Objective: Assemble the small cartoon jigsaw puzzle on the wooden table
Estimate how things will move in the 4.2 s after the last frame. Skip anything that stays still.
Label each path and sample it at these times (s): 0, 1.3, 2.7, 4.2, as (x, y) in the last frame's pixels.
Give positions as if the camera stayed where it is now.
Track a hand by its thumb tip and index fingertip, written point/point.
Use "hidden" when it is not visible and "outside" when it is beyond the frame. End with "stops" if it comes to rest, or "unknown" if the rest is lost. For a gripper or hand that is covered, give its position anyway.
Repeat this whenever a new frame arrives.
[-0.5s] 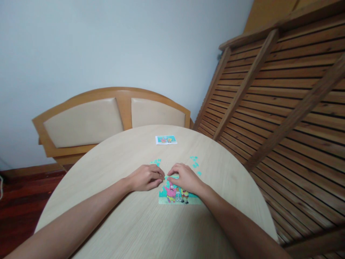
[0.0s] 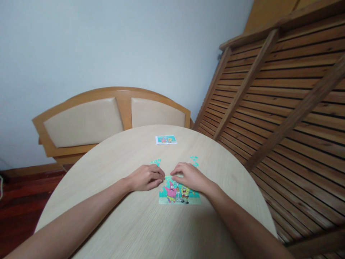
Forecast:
left hand: (161, 182)/(165, 183) (158, 164)/(157, 160) (168, 207)/(178, 197) (156, 165)/(160, 162)
right hand: (172, 179)/(169, 176) (172, 176)/(170, 173) (182, 176)/(180, 177) (187, 170)/(185, 171)

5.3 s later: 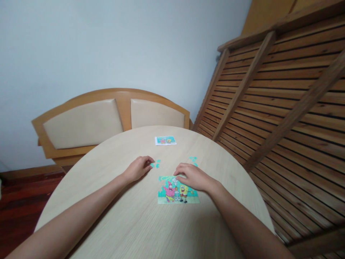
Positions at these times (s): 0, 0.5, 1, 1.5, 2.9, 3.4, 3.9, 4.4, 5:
partly assembled cartoon jigsaw puzzle: (178, 191) (178, 191) (178, 191) (178, 191) (178, 191) (178, 191) (177, 190) (178, 186) (179, 183)
small turquoise puzzle piece: (153, 165) (153, 167) (155, 170) (161, 173) (168, 178) (168, 179) hidden hidden hidden
small turquoise puzzle piece: (157, 166) (157, 166) (157, 166) (157, 166) (157, 166) (157, 166) (157, 166) (157, 167) (159, 174)
left hand: (151, 167)/(154, 163) (152, 167)/(154, 168) (154, 170)/(156, 171) (161, 172)/(162, 174) (167, 180)/(167, 179) (165, 178)/(168, 178) (154, 166)/(157, 164) (157, 169)/(160, 167) (157, 175)/(160, 173)
right hand: (177, 178)/(174, 177) (177, 178)/(174, 178) (177, 178)/(174, 177) (177, 178)/(174, 177) (171, 186)/(169, 182) (171, 186)/(169, 182) (168, 203)/(163, 184) (169, 202)/(162, 181) (170, 198)/(165, 178)

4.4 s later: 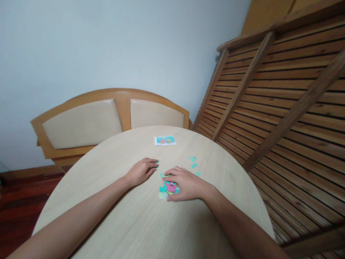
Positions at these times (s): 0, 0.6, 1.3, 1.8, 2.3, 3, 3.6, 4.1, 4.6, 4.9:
small turquoise puzzle piece: (156, 167) (158, 174) (161, 178) (164, 178) stops
small turquoise puzzle piece: (158, 161) (158, 161) (158, 161) (158, 161) (158, 161) (158, 161) (158, 167) (158, 173) stops
left hand: (156, 169)/(160, 167) (157, 175)/(159, 173) (160, 180)/(164, 178) (164, 181)/(168, 180) (163, 181)/(166, 183) (159, 174)/(164, 171) (158, 172)/(159, 172) (156, 174)/(161, 172) (158, 176)/(161, 172) (159, 176)/(159, 174)

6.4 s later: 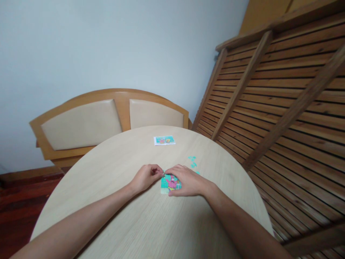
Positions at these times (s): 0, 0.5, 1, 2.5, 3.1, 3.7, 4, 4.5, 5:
small turquoise puzzle piece: (190, 158) (190, 158) (190, 158) (190, 158) (192, 157) (182, 162) stops
left hand: (164, 174)/(163, 176) (164, 174)/(164, 175) (164, 174)/(164, 175) (164, 195)/(174, 185) stops

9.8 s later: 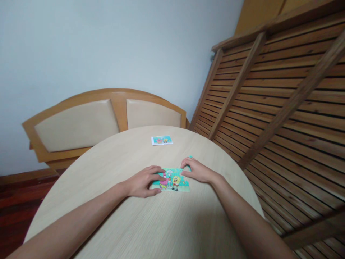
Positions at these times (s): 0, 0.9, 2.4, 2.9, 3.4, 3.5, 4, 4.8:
small turquoise puzzle piece: hidden (190, 170) (186, 172) (186, 174) stops
right hand: (182, 173)/(182, 170) (196, 160)/(194, 161) (189, 172)/(185, 170) (189, 175)/(185, 173) (188, 177)/(184, 173) (187, 177)/(184, 174) (187, 176)/(184, 175) (185, 176)/(183, 177)

